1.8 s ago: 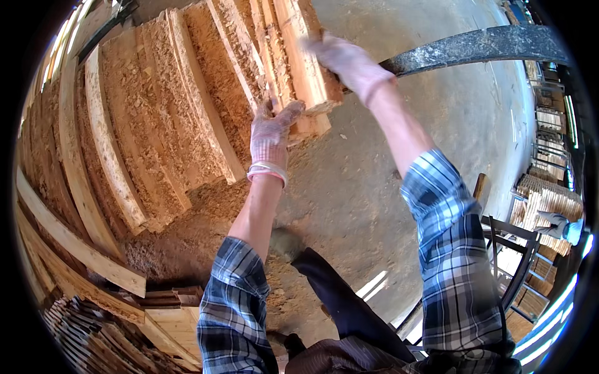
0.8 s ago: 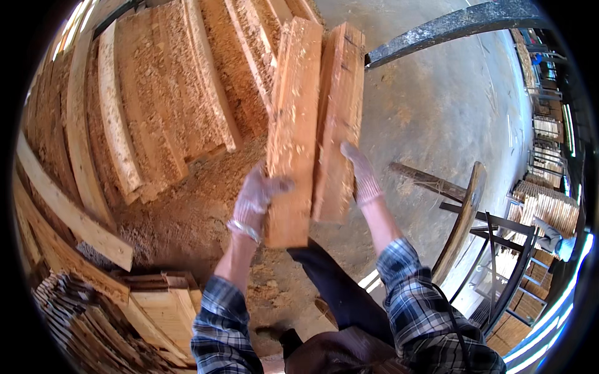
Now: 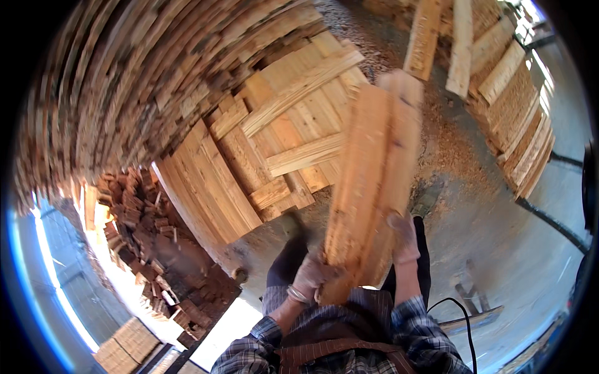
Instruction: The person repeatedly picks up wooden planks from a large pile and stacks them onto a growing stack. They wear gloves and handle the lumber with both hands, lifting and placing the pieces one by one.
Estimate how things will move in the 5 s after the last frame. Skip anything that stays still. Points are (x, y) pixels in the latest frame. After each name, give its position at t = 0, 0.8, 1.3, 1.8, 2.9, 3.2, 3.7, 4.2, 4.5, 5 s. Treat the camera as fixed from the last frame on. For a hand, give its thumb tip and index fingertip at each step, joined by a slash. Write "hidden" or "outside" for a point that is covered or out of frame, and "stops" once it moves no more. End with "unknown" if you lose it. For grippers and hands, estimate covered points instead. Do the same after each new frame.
bunch of reddish wooden planks: (373, 187) (283, 144) (294, 141) (283, 149) (280, 142) (294, 127) (280, 144) stops
small bunch of pale planks: (536, 157) (536, 157) (536, 157) (536, 157) (536, 157) (536, 157) (536, 157) (536, 157) (535, 154) (491, 188)
left hand: (346, 269)/(341, 239) (268, 194)/(267, 192) (258, 197)/(242, 189) (260, 186)/(233, 181) (255, 188)/(230, 180) (256, 187)/(233, 178) (418, 169)/(411, 154) (519, 171)/(512, 153) (518, 179)/(509, 149) (453, 227)/(444, 224)
right hand: (396, 219)/(396, 205) (298, 139)/(303, 100) (337, 124)/(349, 87) (294, 148)/(304, 111) (304, 139)/(309, 112) (330, 123)/(325, 107) (487, 195)/(488, 197) (514, 179)/(508, 180) (511, 177)/(508, 175) (469, 217)/(473, 216)

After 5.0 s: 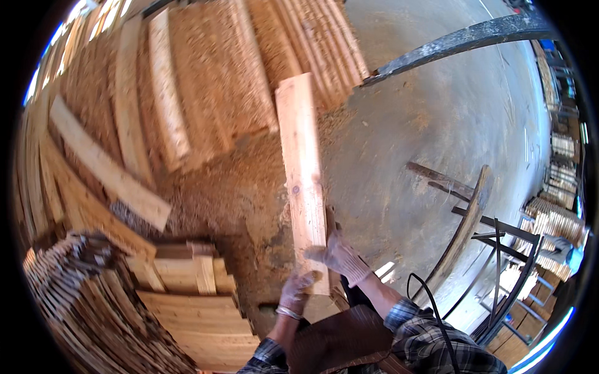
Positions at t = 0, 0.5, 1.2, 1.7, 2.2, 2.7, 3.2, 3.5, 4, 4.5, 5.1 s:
small bunch of pale planks: (302, 182) (280, 279) (208, 302) (183, 278) (180, 260) (184, 257) (186, 270) stops
short pale plank: hidden hidden hidden hidden hidden hidden (185, 296) (221, 327) (198, 263) (199, 264) (212, 312)
short knotty plank: hidden hidden hidden hidden hidden hidden hidden (264, 322) (280, 290) (278, 308) (280, 315)
left hand: (311, 271)/(312, 260) (299, 322)/(297, 311) (291, 326)/(268, 325) (203, 304)/(193, 312) (204, 304)/(195, 312) (204, 305)/(195, 313) (201, 312)/(193, 318) (239, 341)/(240, 331) (255, 322)/(256, 311) (257, 338)/(255, 324) (262, 342)/(263, 332)
right hand: (310, 251)/(327, 215) (289, 284)/(295, 271) (234, 324)/(220, 296) (190, 294)/(173, 274) (185, 269)/(162, 250) (177, 260)/(167, 257) (196, 301)/(171, 283) (246, 332)/(221, 320) (198, 281)/(189, 248) (187, 274)/(191, 264) (233, 325)/(209, 313)

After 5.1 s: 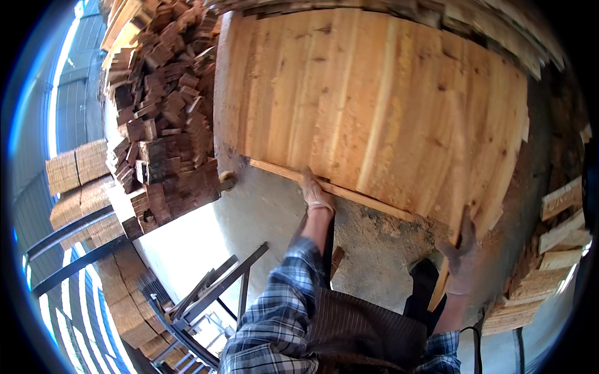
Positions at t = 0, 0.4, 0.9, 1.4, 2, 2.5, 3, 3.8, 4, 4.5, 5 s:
short pale plank: (457, 201) (292, 133) (286, 65) (411, 90) (468, 68) (468, 61) stops
short knotty plank: (328, 189) (285, 168) (288, 217) (291, 220) (359, 209) (446, 188) (429, 180) stops
long pale plank: (567, 232) (567, 232) (567, 232) (567, 232) (567, 232) (567, 232) (583, 222) (544, 220) (494, 147) (298, 39) (287, 36)
long orange-brown plank: (565, 204) (565, 204) (565, 204) (565, 204) (565, 204) (565, 204) (565, 204) (538, 231) (497, 162) (302, 46) (291, 43)
left hand: (303, 166)/(312, 164) (267, 154)/(277, 157) (255, 194)/(271, 193) (267, 196)/(286, 196) (355, 188)/(371, 186) (393, 211)/(394, 199) (514, 200)/(507, 167) (431, 304)/(453, 263) (394, 286)/(396, 248) (320, 217)/(313, 205) (308, 209)/(309, 202)
right hand: (441, 240)/(466, 207) (300, 179)/(302, 137) (287, 83)/(266, 56) (416, 109)/(400, 62) (469, 74)/(469, 50) (450, 198)/(448, 179) (553, 231)/(565, 239) (509, 260)/(507, 249) (453, 234)/(471, 197) (324, 58)/(303, 26) (313, 50)/(297, 23)

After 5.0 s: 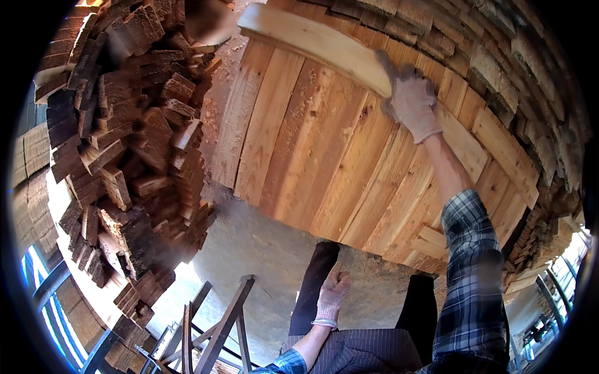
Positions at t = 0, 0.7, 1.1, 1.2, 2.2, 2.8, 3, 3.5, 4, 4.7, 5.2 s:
long pale plank: (370, 70) (309, 205) (341, 220) (343, 219) hidden hidden hidden hidden hidden hidden (325, 213)
long orange-brown plank: (365, 79) (403, 92) stops
large bunch of sawdust-covered planks: (480, 314) (480, 314) (480, 314) (480, 314) (480, 314) (478, 309) (482, 312) (476, 310) (464, 306) (464, 351) (464, 322)
left hand: (350, 280)/(339, 265) (319, 263)/(302, 247) (303, 197)/(302, 174) (302, 193)/(301, 171) (474, 300)/(466, 293) (471, 301)/(464, 292) (458, 304)/(469, 291) (455, 304)/(462, 293) (462, 290)/(457, 282) (463, 350)/(463, 336) (462, 300)/(451, 291)
right hand: (390, 101)/(382, 55) (326, 220)/(321, 202) (310, 216)/(314, 196) (313, 215)/(317, 196) (445, 326)/(438, 322) (453, 321)/(445, 317) (463, 326)/(456, 323) (456, 320)/(450, 317) (443, 316)/(440, 311) (426, 352)/(428, 343) (437, 316)/(433, 305)

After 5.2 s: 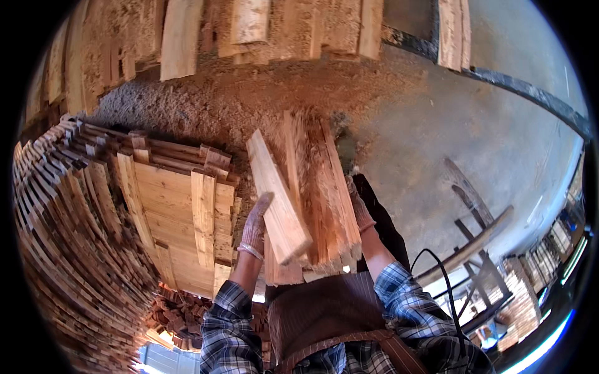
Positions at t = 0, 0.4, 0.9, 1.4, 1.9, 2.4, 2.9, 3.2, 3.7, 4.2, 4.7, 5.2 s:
short knotty plank: (204, 220) (204, 220) (204, 220) (204, 220) (204, 220) (204, 220) (217, 225) (223, 214) (217, 217) stops
large bunch of sawdust-covered planks: (309, 196) (318, 215) (284, 248) (232, 210) (198, 252) (195, 262) (192, 266) (192, 259) (197, 262) (195, 265) (195, 266) (200, 255)
left hand: (269, 197)/(273, 194) (293, 222)/(293, 212) (235, 284)/(228, 266) (235, 258)/(224, 242) (212, 309)/(206, 292) (204, 286)/(202, 283) (199, 282)/(197, 288) (199, 282)/(197, 287) (203, 286)/(200, 284) (202, 285)/(205, 292) (206, 290)/(199, 292) (207, 280)/(196, 282)
right hand: (339, 190)/(326, 187) (364, 207)/(354, 198) (293, 283)/(281, 274) (254, 241)/(259, 226) (214, 278)/(218, 263) (202, 263)/(195, 250) (218, 230)/(203, 224) (223, 222)/(213, 221) (199, 259)/(181, 242) (202, 271)/(178, 265) (196, 267)/(172, 252) (179, 237)/(182, 221)

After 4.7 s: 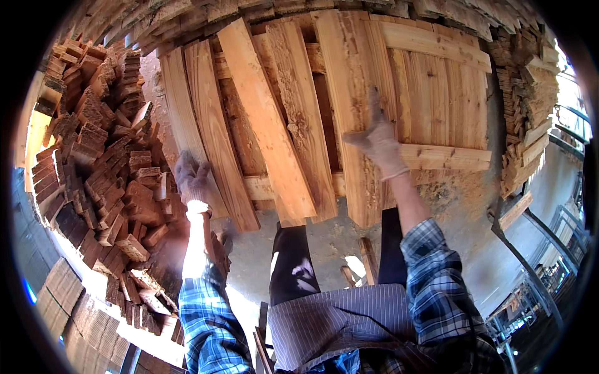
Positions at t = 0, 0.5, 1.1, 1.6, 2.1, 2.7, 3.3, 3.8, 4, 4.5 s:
large bunch of sawdust-covered planks: (285, 122) (299, 118) (306, 117) (307, 117) (272, 119) (262, 113) (286, 109) (284, 108) (298, 102) (371, 93)
left hand: (206, 163)/(180, 152) (266, 160)/(224, 135) (239, 161)/(216, 151) (323, 156)/(298, 129) (183, 161)/(169, 161) (173, 143)/(175, 145) (167, 139)/(171, 144) (165, 140)/(172, 146) (173, 147)/(173, 146) (316, 168)/(296, 144)
right hand: (346, 137)/(375, 88) (420, 110)/(410, 102) (411, 119)/(409, 116) (424, 111)/(422, 109) (381, 113)/(383, 112) (345, 107)/(367, 85) (370, 121)/(397, 81) (400, 110)/(415, 89) (415, 109)/(414, 96) (389, 110)/(397, 89)

